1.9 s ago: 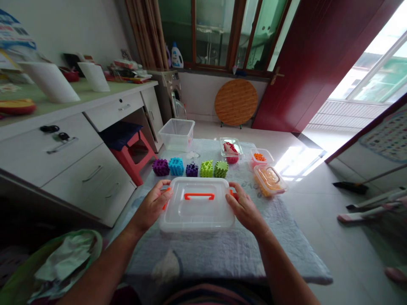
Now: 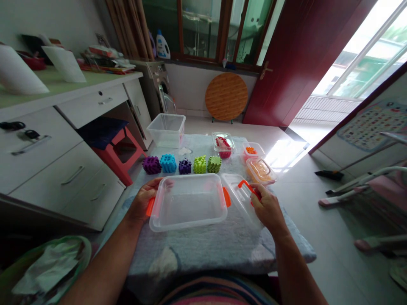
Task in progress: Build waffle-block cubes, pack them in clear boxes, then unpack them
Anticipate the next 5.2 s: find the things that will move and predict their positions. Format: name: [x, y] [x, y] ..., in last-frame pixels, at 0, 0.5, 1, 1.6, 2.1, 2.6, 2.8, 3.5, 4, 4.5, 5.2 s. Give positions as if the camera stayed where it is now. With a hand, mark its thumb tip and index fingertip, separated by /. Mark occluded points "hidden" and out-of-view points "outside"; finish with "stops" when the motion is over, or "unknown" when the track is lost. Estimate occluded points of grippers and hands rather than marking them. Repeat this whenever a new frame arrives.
olive green waffle block stack: [214, 162] [214, 162] [214, 162] [214, 162] [213, 162] [213, 162] [213, 162] [206, 190] [206, 202] [205, 204] [209, 202]
left hand: [161, 192]/[166, 181] [154, 188]/[159, 178] [155, 184]/[161, 179] [157, 184]/[164, 180] [165, 183]/[167, 181] [159, 180]/[167, 180] [151, 176]/[160, 176] [164, 185]/[167, 184] [163, 187]/[166, 184] stops
right hand: [253, 195]/[248, 187] [247, 198]/[242, 192] [246, 195]/[241, 195] [222, 171]/[221, 159] [215, 171]/[213, 160] [215, 170]/[213, 159] [215, 169]/[213, 160] [210, 201]/[201, 186] [212, 206]/[206, 197] [211, 209]/[203, 199] [204, 205]/[207, 207]

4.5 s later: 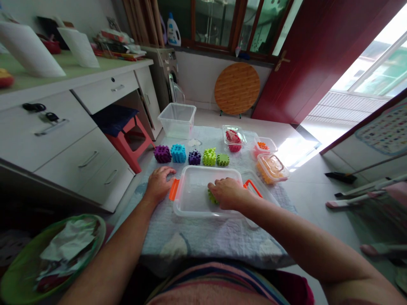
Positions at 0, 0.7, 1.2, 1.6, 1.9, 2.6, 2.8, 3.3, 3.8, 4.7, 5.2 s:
olive green waffle block stack: [215, 196] [219, 194] [223, 193] [223, 193] [223, 193] [225, 189] stops
olive green waffle block stack: [223, 160] [223, 160] [223, 160] [223, 160] [223, 160] [221, 160] [222, 160] [219, 187] [204, 196] [207, 191] [204, 188]
right hand: [220, 201]/[213, 190] [214, 197]/[216, 198] [223, 185]/[216, 187] [217, 198]/[219, 200] [220, 195]/[215, 194] [221, 168]/[219, 157] [223, 167]/[221, 158] [222, 196]/[208, 179] [206, 203]/[200, 192] [201, 210]/[205, 219] [198, 209]/[203, 212]

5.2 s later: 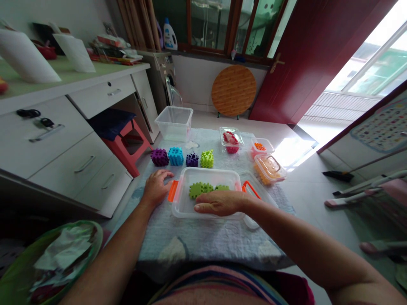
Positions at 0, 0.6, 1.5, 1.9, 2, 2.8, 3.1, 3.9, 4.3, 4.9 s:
lime green waffle block stack: [207, 156] [207, 156] [207, 156] [207, 156] [207, 156] [206, 158] [207, 158] [218, 199] [214, 206] [213, 207]
right hand: [196, 211]/[200, 215] [202, 198]/[195, 202] [222, 198]/[220, 202] [222, 172]/[215, 174] [220, 157]/[215, 154] [209, 166]/[206, 155] [209, 164]/[207, 154] [225, 205]/[215, 194] [215, 206]/[210, 207] [212, 207]/[211, 209]

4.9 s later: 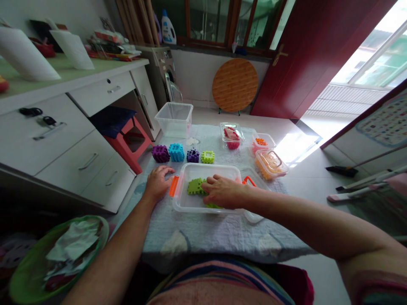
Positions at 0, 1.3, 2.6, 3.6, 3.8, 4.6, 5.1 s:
lime green waffle block stack: [214, 202] [222, 204] stops
right hand: [212, 202]/[211, 204] [217, 202]/[212, 211] [205, 162]/[204, 151] [215, 164]/[213, 155] [214, 161]/[208, 151] [211, 165]/[208, 155] [216, 160]/[216, 153]

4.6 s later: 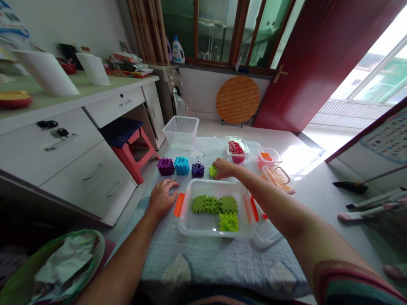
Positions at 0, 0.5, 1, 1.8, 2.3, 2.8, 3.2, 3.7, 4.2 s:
lime green waffle block stack: [214, 171] [218, 171] [218, 171] [217, 171] [218, 171] [216, 171] [226, 160] [200, 210] [196, 219]
right hand: [216, 179]/[213, 169] [221, 175]/[221, 167] [219, 175]/[220, 167] [216, 179]/[217, 167] [219, 174]/[220, 164] [216, 180]/[217, 169] [225, 169]/[225, 158] [203, 224]/[199, 205] [197, 231]/[195, 212]

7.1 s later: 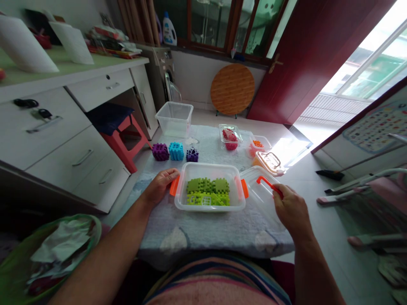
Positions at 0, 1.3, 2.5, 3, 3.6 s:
clear lid with orange handle: [265, 197] [207, 185] stops
left hand: [180, 174]/[179, 180] [175, 173]/[178, 175] [186, 186]/[182, 171] [189, 189]/[182, 171] [183, 191]/[181, 182]
right hand: [276, 191]/[270, 188] [218, 176]/[210, 178] [231, 197]/[241, 176] [228, 198]/[235, 175] [238, 169]/[234, 169]

